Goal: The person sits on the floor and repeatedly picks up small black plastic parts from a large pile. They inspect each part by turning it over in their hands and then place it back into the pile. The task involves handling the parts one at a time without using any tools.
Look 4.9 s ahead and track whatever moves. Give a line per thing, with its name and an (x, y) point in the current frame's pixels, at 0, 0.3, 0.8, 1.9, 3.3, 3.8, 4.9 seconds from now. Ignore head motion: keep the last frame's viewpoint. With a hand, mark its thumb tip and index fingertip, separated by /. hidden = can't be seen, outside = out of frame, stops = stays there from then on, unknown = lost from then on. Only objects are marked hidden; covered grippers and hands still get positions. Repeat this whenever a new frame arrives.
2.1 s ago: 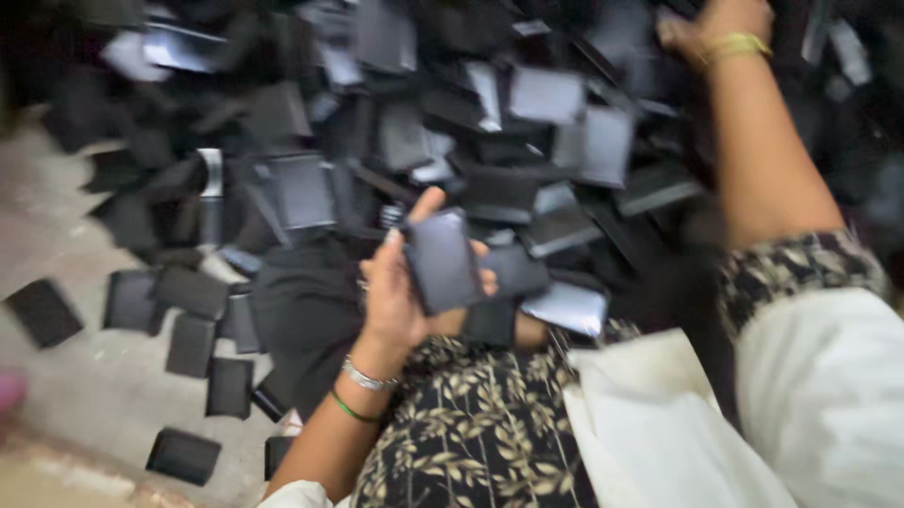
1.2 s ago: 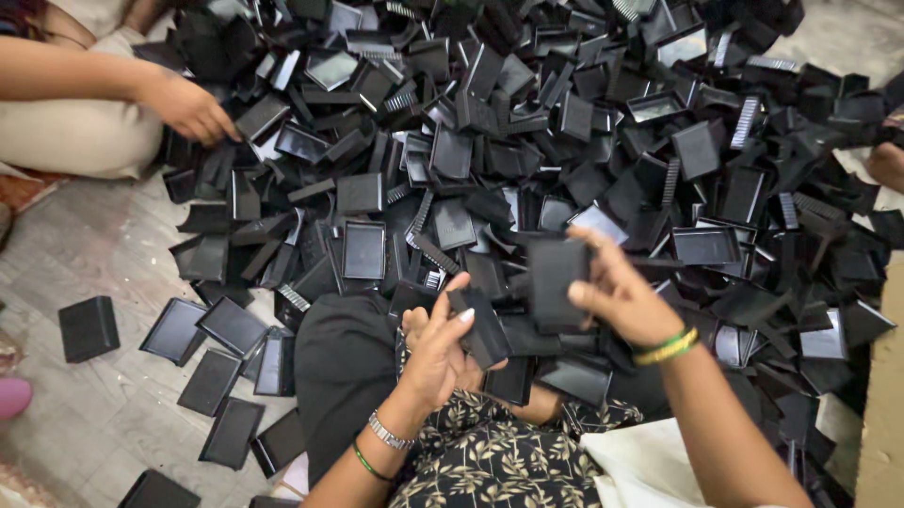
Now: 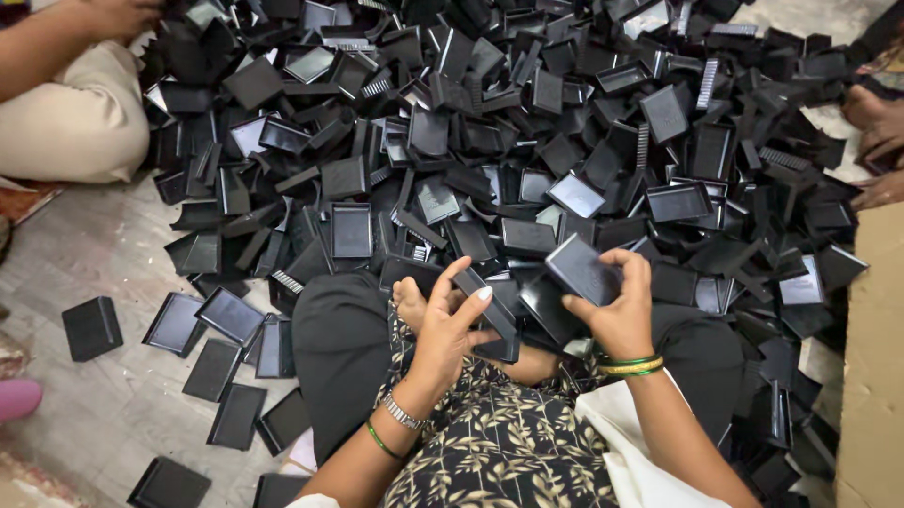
black plastic tray half: (487, 308) (498, 318) (498, 330) hidden (477, 348) (492, 324) hidden
black ribbed plastic case half: (583, 270) (518, 297) (522, 310) hidden (490, 340) (504, 316) hidden
left hand: (482, 292)/(469, 260) (504, 307)/(491, 265) (488, 302)/(487, 268) unknown
right hand: (569, 300)/(599, 261) (535, 321)/(528, 285) (523, 337)/(521, 299) (652, 454)/(659, 438) (522, 379)/(490, 315) (511, 352)/(512, 302) (615, 247)/(614, 225)

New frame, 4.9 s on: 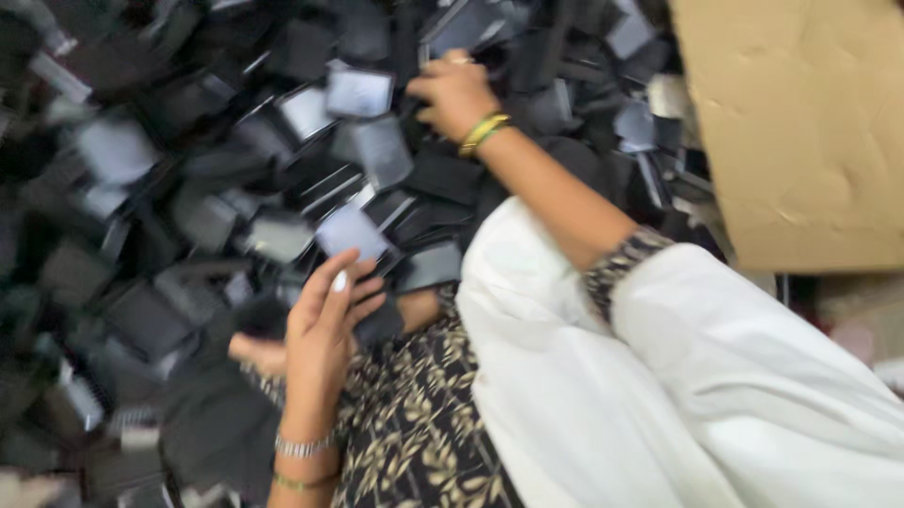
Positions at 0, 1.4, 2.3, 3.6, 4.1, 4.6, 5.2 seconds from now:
black plastic tray half: hidden (340, 269) (375, 284) (406, 297) (511, 180) hidden hidden
black ribbed plastic case half: hidden hidden (382, 262) (417, 277) (506, 166) hidden hidden
left hand: (338, 283)/(348, 255) (288, 261)/(304, 221) (395, 288)/(343, 238) (407, 291)/(396, 259) (438, 327)/(429, 281) (418, 308)/(369, 241) (315, 217)/(280, 168)
right hand: (429, 107)/(411, 84) (450, 101)/(446, 84) (417, 295)/(392, 250) (440, 305)/(417, 263) (526, 166)/(532, 164) unknown

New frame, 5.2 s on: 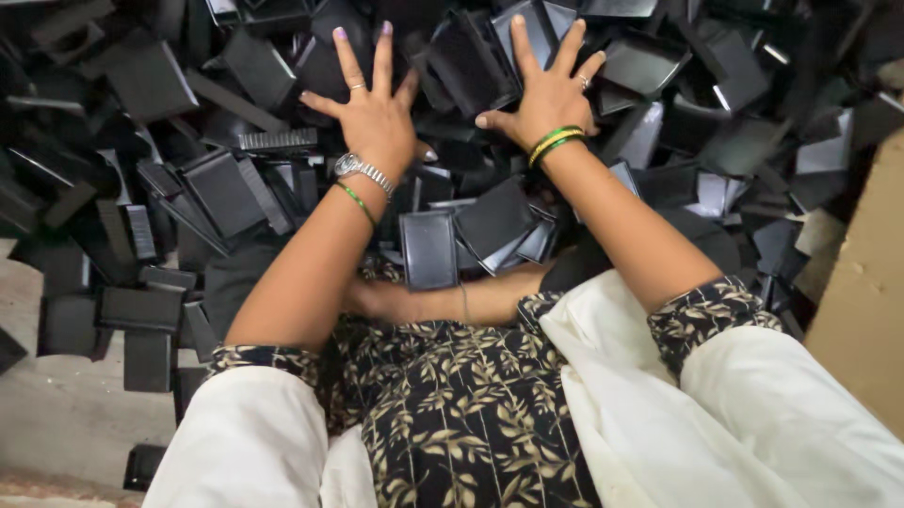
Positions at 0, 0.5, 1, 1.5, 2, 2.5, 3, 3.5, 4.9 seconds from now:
left hand: (418, 146)/(413, 81) (294, 108)/(298, 70) (361, 139)/(309, 82) (339, 121)/(244, 71) (332, 94)/(241, 37) (255, 216)/(201, 190) (285, 229)/(242, 205) (321, 237)/(295, 205) (359, 189)/(386, 165)
right hand: (485, 135)/(522, 25) (381, 116)/(366, 19) outside outside outside outside (576, 270)/(586, 265) (641, 283)/(658, 281) (556, 59)/(549, 46)

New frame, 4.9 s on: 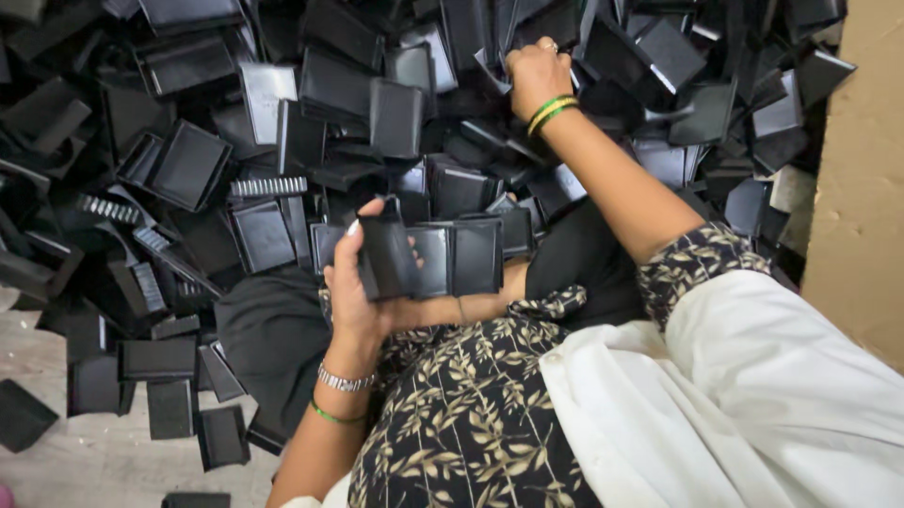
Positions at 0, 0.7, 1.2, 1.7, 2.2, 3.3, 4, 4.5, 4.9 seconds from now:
black plastic tray half: (386, 254) (443, 269) (500, 269) hidden hidden hidden hidden hidden hidden
black ribbed plastic case half: hidden (473, 254) (511, 259) hidden hidden hidden hidden hidden hidden
black plastic tray half: hidden hidden hidden hidden hidden (460, 268) (534, 248) hidden hidden
black ribbed plastic case half: hidden hidden hidden hidden hidden (471, 250) (546, 237) hidden hidden
left hand: (354, 228)/(377, 203) (443, 270)/(422, 213) (480, 257)/(482, 219) (411, 224)/(415, 199) (403, 229)/(417, 215) (463, 264)/(438, 213) (489, 247)/(487, 212) (447, 228)/(454, 208) (456, 227)/(460, 210)
right hand: (520, 82)/(512, 72) (497, 294)/(479, 242) (536, 281)/(516, 257) (780, 51)/(791, 45) (481, 120)/(474, 99) (496, 281)/(473, 233) (577, 252)/(570, 235) (607, 139)/(623, 89) (580, 148)/(587, 85)

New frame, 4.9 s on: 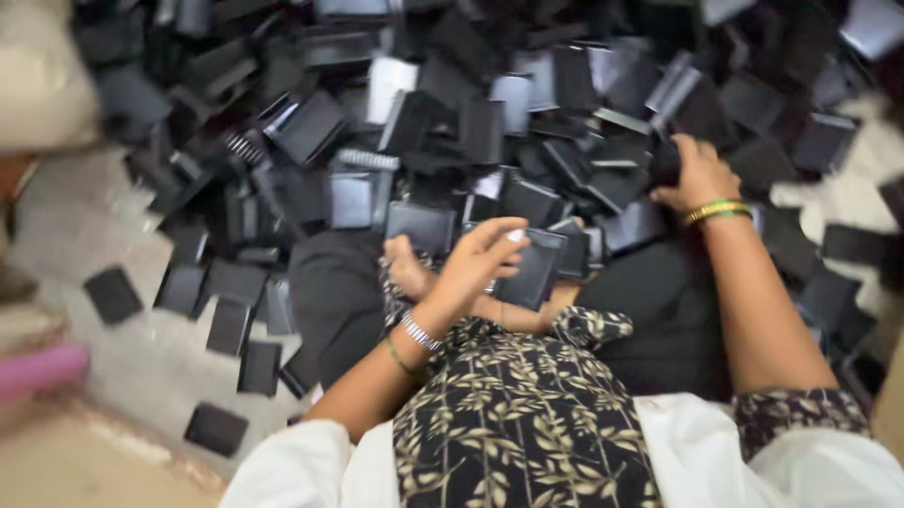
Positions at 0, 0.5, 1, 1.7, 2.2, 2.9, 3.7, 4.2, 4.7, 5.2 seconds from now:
black ribbed plastic case half: hidden hidden hidden (567, 240) (544, 249) (544, 252) hidden hidden hidden hidden
left hand: (518, 238)/(525, 225) (506, 236)/(515, 226) (497, 238)/(506, 228) (479, 240)/(490, 213) (474, 251)/(472, 206) (507, 281)/(490, 221) (498, 236)/(510, 221) (521, 257)/(533, 242) (529, 247)/(539, 244) (515, 238)/(522, 232)
right hand: (655, 200)/(675, 141) (685, 105)/(697, 97) (580, 126)/(593, 109) (596, 214)/(593, 201) (541, 278)/(553, 226) (549, 285)/(554, 239) outside (788, 290)/(798, 290) (542, 276)/(555, 214) (637, 228)/(652, 170)

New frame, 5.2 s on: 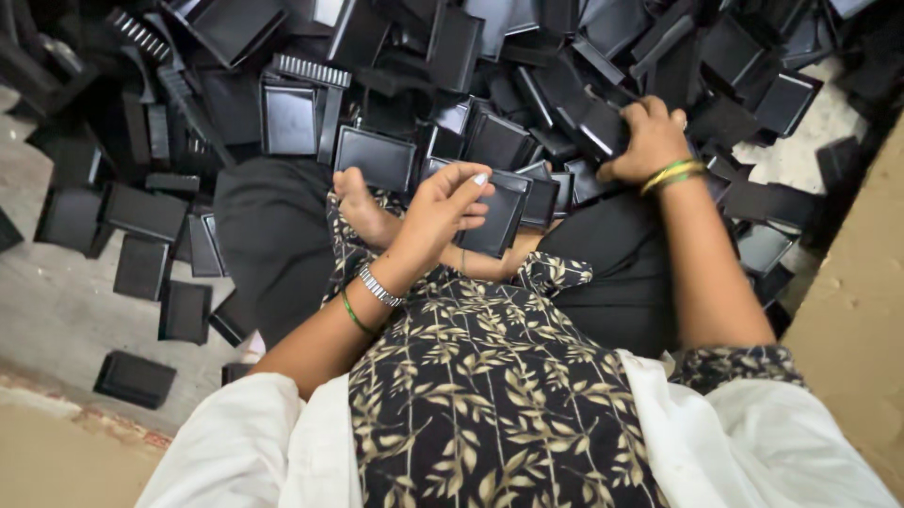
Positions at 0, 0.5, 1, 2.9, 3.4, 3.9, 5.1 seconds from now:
black ribbed plastic case half: (605, 130) (579, 142) (551, 140) hidden hidden hidden hidden
black plastic tray half: hidden hidden hidden hidden hidden (190, 185) (442, 187)
left hand: (480, 181)/(488, 175) (462, 194)/(473, 184) (369, 141)/(394, 130) (414, 165)/(407, 133) (407, 170)/(396, 139) (127, 198)/(115, 160) (458, 190)/(434, 124)
right hand: (601, 179)/(623, 118) (580, 192)/(609, 115) (518, 190)/(559, 119) (847, 213)/(851, 211) (464, 153)/(465, 131) (284, 160)/(263, 111) (486, 219)/(492, 170)

